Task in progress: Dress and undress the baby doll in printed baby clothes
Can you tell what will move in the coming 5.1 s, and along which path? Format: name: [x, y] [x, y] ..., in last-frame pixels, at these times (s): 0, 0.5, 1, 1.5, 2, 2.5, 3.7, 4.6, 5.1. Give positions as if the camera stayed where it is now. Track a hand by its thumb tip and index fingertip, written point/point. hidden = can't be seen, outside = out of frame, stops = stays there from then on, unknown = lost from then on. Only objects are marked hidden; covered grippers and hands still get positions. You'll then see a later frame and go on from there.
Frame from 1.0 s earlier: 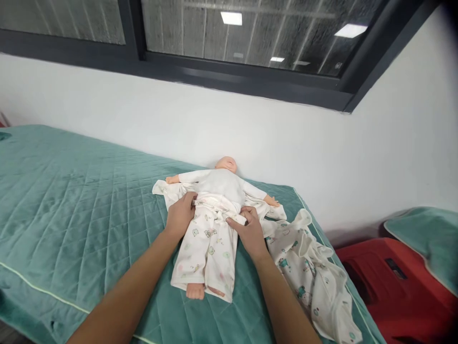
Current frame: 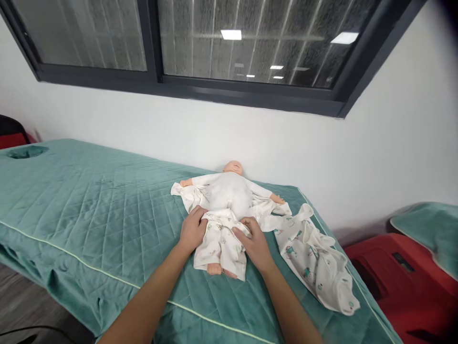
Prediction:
cream baby pants with pale print: [221, 244] [222, 245] [216, 248] [214, 263] [207, 311] [195, 281] [168, 321] [163, 247] [165, 246]
left hand: [204, 217]/[210, 215] [199, 242]/[207, 240] [199, 233]/[207, 230] [192, 257]/[192, 259] [182, 285]/[184, 281] [150, 202]/[179, 190] [164, 162]/[133, 178] [173, 237]/[172, 245] [173, 236]/[172, 245]
right hand: [235, 226]/[239, 224] [233, 229]/[236, 233] [218, 281]/[227, 250] [223, 273]/[228, 263] [241, 312]/[232, 290] [217, 177]/[219, 206] [250, 234]/[236, 231] outside outside

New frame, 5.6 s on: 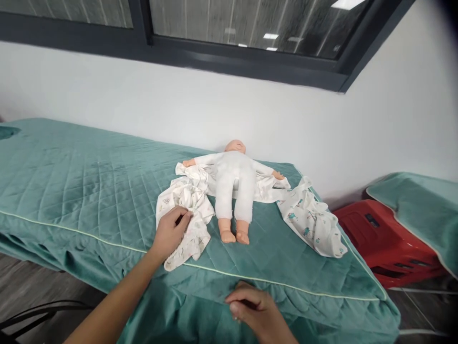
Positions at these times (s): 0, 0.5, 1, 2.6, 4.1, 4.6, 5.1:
baby doll with white body: [235, 172] [235, 172] [235, 172] [234, 175] [161, 149] [141, 146] [139, 148]
cream baby pants with pale print: [185, 217] [186, 220] [186, 217] [184, 219] [190, 204] [190, 204] [188, 226]
left hand: [191, 211]/[191, 219] [190, 211]/[191, 218] [191, 212]/[191, 219] [193, 212]/[191, 220] [149, 138]/[158, 152] [125, 143]/[130, 156] [187, 216]/[203, 209]
right hand: [229, 302]/[225, 305] [259, 169]/[259, 169] [256, 164]/[249, 169] [247, 171]/[251, 176] [174, 130]/[186, 132] [188, 140]/[194, 149] unknown

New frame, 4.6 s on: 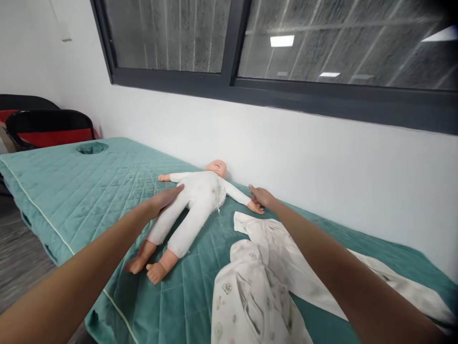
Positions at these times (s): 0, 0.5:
baby doll with white body: [200, 191] [205, 204]
cream baby pants with pale print: [252, 301] outside
left hand: [184, 184]/[183, 196] outside

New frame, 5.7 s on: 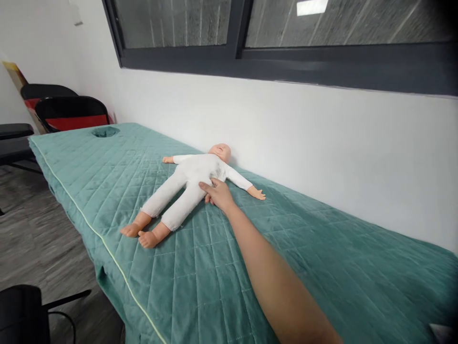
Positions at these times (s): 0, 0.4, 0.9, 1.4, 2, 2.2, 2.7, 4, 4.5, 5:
white baby shirt with teal print: [444, 334] [444, 334] [444, 334] [444, 334] [351, 323] [289, 247] [308, 272] [289, 323] [285, 312] [286, 313]
right hand: [199, 182]/[205, 188] [202, 182]/[205, 191] [221, 211]/[225, 193] outside outside outside outside unknown

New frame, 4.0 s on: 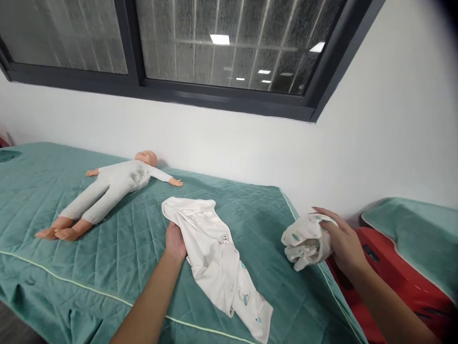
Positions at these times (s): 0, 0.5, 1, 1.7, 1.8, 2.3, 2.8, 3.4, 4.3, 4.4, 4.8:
white baby shirt with teal print: [213, 258] [210, 253] [213, 254] [231, 256] [239, 248] [221, 207] [219, 240] [214, 244] [217, 221] stops
white baby pants with teal print: [306, 241] [291, 246] [303, 251] stops
left hand: [184, 210]/[192, 203] [187, 213]/[194, 205] [191, 215]/[198, 208] [215, 240]/[214, 216] [223, 221]/[219, 211] [169, 187]/[177, 177] [167, 187]/[164, 186] [198, 209]/[196, 200] [204, 193]/[202, 183] [203, 193]/[201, 182] [203, 193]/[198, 186]
right hand: [314, 222]/[308, 214] [297, 243]/[294, 229] [238, 239]/[238, 235] [218, 227]/[206, 230] [230, 218]/[216, 221] [284, 201]/[270, 200] [259, 209]/[253, 205] [209, 215]/[222, 211] [219, 195]/[229, 187] [218, 195]/[229, 189] [215, 197]/[227, 190]

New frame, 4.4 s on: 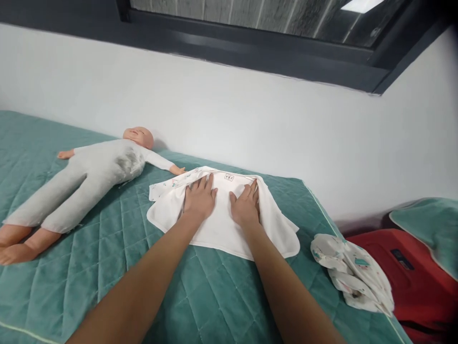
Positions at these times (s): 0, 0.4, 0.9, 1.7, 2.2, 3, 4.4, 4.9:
left hand: [216, 189]/[212, 175] [215, 188]/[207, 179] [216, 198]/[206, 187] [212, 225]/[208, 211] [210, 235]/[206, 238] [159, 192]/[164, 189] [160, 187]/[162, 189] [159, 187]/[162, 189]
right hand: [234, 193]/[247, 184] [230, 193]/[244, 184] [229, 197]/[241, 189] [225, 231]/[233, 217] [239, 251]/[239, 256] [194, 180]/[198, 177] unknown

